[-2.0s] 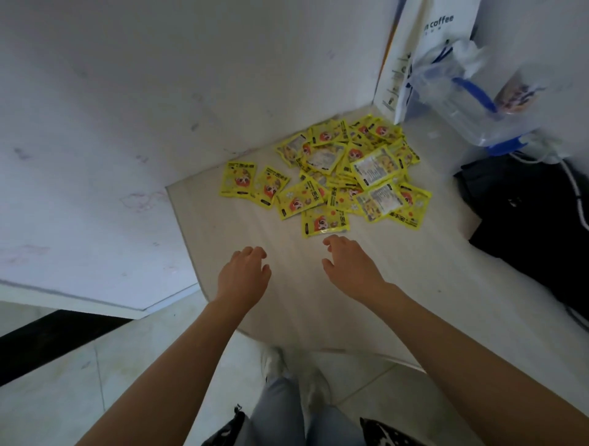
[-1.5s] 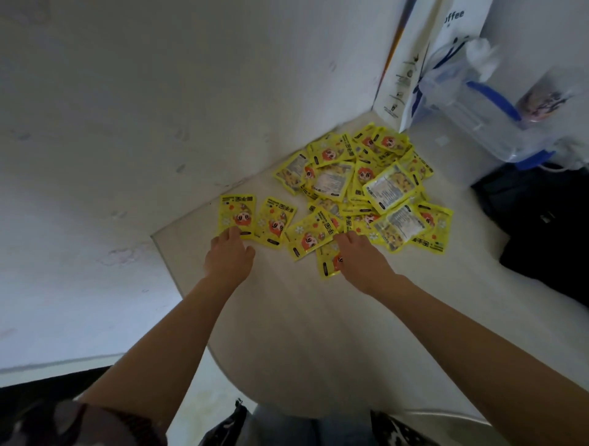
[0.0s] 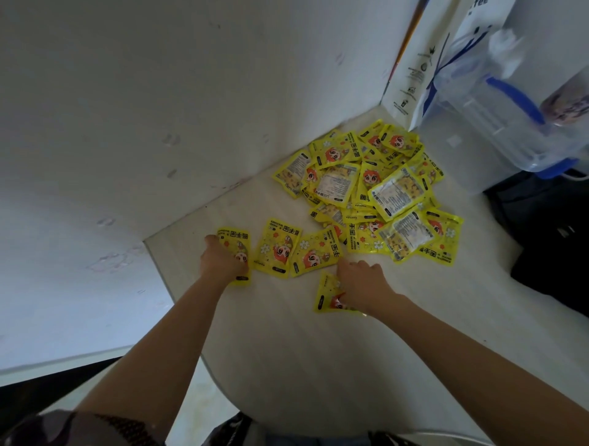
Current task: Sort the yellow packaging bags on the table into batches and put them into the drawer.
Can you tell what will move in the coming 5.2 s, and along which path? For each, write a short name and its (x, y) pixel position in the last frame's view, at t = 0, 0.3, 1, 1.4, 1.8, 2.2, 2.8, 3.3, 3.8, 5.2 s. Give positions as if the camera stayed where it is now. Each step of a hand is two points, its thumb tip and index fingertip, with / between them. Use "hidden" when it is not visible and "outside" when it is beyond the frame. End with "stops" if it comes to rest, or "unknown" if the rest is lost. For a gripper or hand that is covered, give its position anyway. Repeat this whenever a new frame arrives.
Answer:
first bunch of yellow packets: (235, 256) (241, 251) (280, 248) (281, 247) (281, 250) (285, 249) (353, 213) (398, 189) (391, 193) (325, 358)
second bunch of yellow packets: (339, 293) (341, 286) (313, 260) (316, 262) (322, 268) (325, 275) (404, 252) (419, 237) (418, 231) (390, 376)
left hand: (248, 266)/(219, 244) (259, 264)/(244, 245) (286, 251)/(267, 234) (288, 250)/(263, 229) (289, 254)/(260, 223) (291, 256)/(273, 227) (354, 223)/(350, 215) (408, 194)/(397, 187) (403, 201)/(390, 189) (342, 368)/(328, 340)
right hand: (347, 294)/(343, 274) (342, 292)/(340, 273) (318, 257)/(309, 237) (321, 266)/(311, 233) (325, 275)/(326, 246) (332, 284)/(330, 259) (391, 245)/(401, 251) (405, 229)/(413, 230) (410, 220)/(417, 218) (387, 373)/(413, 359)

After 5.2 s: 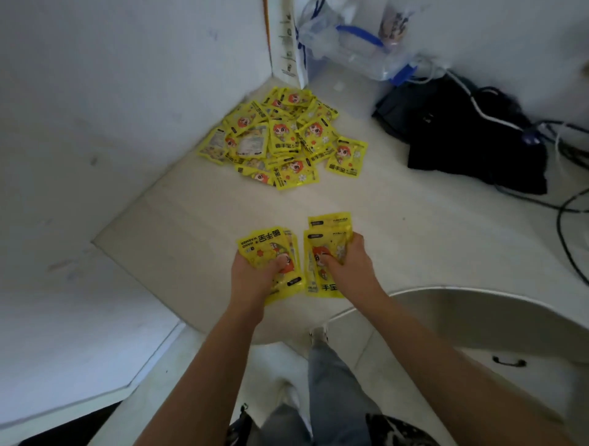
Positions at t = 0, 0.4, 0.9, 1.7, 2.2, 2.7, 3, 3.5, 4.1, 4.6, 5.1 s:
first bunch of yellow packets: (274, 263) (315, 352) outside outside outside outside outside outside outside stops
second bunch of yellow packets: (328, 256) (375, 363) outside outside outside outside outside outside outside outside outside
left hand: (287, 261)/(272, 248) (333, 349)/(306, 318) outside outside outside outside outside outside outside outside outside
right hand: (321, 251)/(340, 237) (372, 361)/(395, 353) outside outside outside outside outside outside outside outside outside

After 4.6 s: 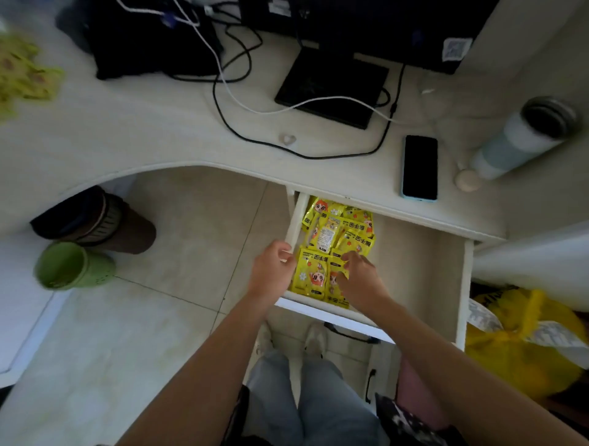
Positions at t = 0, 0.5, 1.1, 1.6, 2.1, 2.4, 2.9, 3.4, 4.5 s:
third bunch of yellow packets: outside outside outside outside outside outside outside (4, 126) outside
fourth bunch of yellow packets: (42, 83) (42, 83) (42, 83) (42, 83) (42, 83) (42, 83) (41, 92) (50, 102) (21, 85)
left hand: (292, 257)/(290, 248) (175, 300)/(176, 289) (17, 308)/(19, 300) outside outside outside outside (1, 128)/outside outside
right hand: (339, 271)/(342, 257) (232, 281)/(233, 265) (76, 273)/(81, 258) (19, 185)/(24, 177) outside (7, 95)/(9, 90) (33, 74)/(18, 66) (43, 97)/(34, 80) (10, 79)/(5, 61)

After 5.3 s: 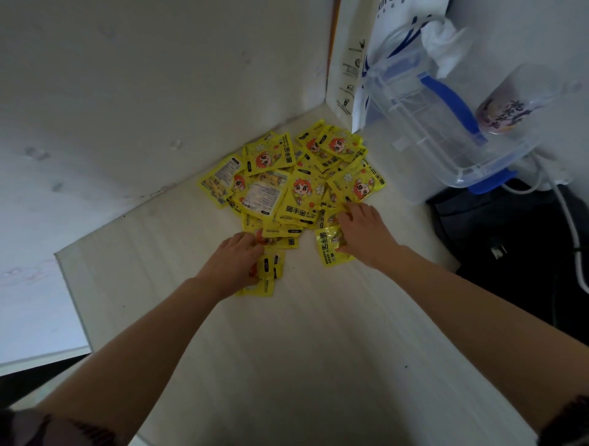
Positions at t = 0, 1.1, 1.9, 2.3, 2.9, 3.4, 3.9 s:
third bunch of yellow packets: (260, 272) (238, 233) (283, 156) (283, 172) (274, 196) (267, 224) (281, 327)
fourth bunch of yellow packets: (335, 244) (346, 217) (352, 205) (353, 208) (355, 214) (357, 228) (339, 304)
left hand: (257, 281)/(262, 250) (248, 239)/(240, 211) (283, 175)/(279, 150) (281, 187)/(269, 168) (273, 204)/(264, 193) (277, 230)/(263, 217) (294, 320)/(272, 301)
right hand: (337, 252)/(339, 216) (348, 224)/(354, 208) (360, 200)/(344, 179) (355, 210)/(352, 179) (355, 221)/(362, 187) (367, 233)/(369, 206) (341, 318)/(350, 288)

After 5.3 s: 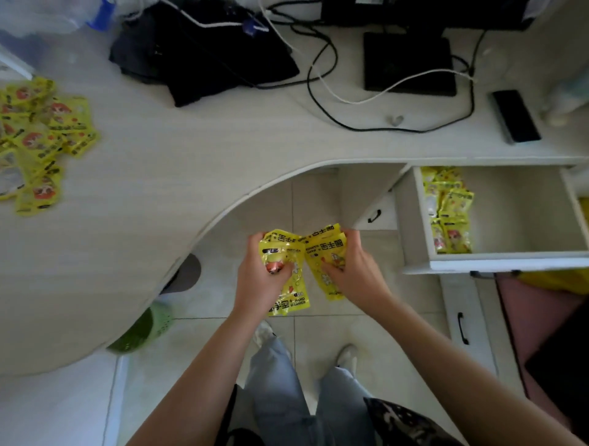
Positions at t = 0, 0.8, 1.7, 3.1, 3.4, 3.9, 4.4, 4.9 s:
third bunch of yellow packets: (284, 274) (469, 256) (459, 227) (452, 228) (452, 228) (452, 228) hidden hidden
fourth bunch of yellow packets: (327, 259) (525, 256) (488, 227) (486, 228) (486, 228) (486, 228) hidden hidden
left hand: (294, 265)/(274, 237) (476, 252)/(461, 223) (467, 221)/(450, 200) (476, 229)/(467, 212) (462, 233)/(457, 226) (353, 259)/(349, 250) (211, 274)/(202, 265) (117, 235)/(111, 229)
right hand: (323, 261)/(337, 233) (515, 254)/(535, 237) (484, 221)/(490, 215) (505, 219)/(497, 204) (488, 220)/(476, 207) (388, 234)/(374, 222) (256, 224)/(248, 218) (146, 178)/(140, 172)

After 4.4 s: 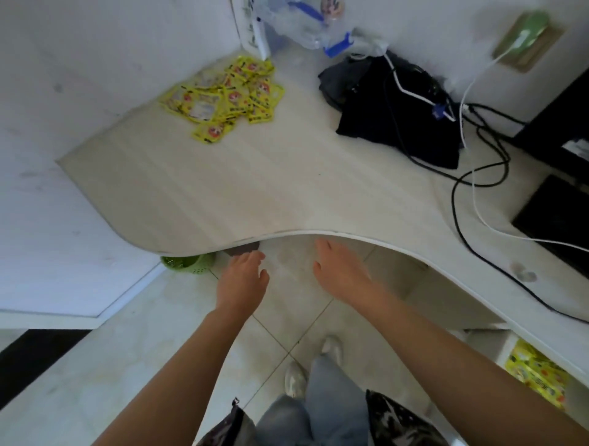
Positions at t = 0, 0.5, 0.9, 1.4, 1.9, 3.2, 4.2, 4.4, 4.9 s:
fifth bunch of yellow packets: (214, 131) (214, 131) (214, 131) (214, 131) (220, 129) (199, 96) (212, 117) (202, 121) (214, 106)
sixth bunch of yellow packets: (266, 92) (266, 92) (266, 92) (266, 92) (260, 93) (245, 96) (249, 109) (264, 116) (274, 108)
left hand: (262, 267)/(261, 255) (229, 190)/(229, 183) (212, 151)/(213, 147) (207, 126)/(204, 125) (216, 126)/(206, 121) (204, 101)/(194, 98) (212, 118)/(200, 111) (203, 123)/(192, 112) (221, 102)/(212, 100)
right hand: (322, 259)/(320, 249) (276, 167)/(276, 160) (258, 130)/(259, 125) (266, 100)/(253, 90) (265, 89)/(255, 82) (244, 87)/(249, 91) (249, 108)/(251, 101) (264, 115)/(267, 107) (267, 106)/(273, 105)

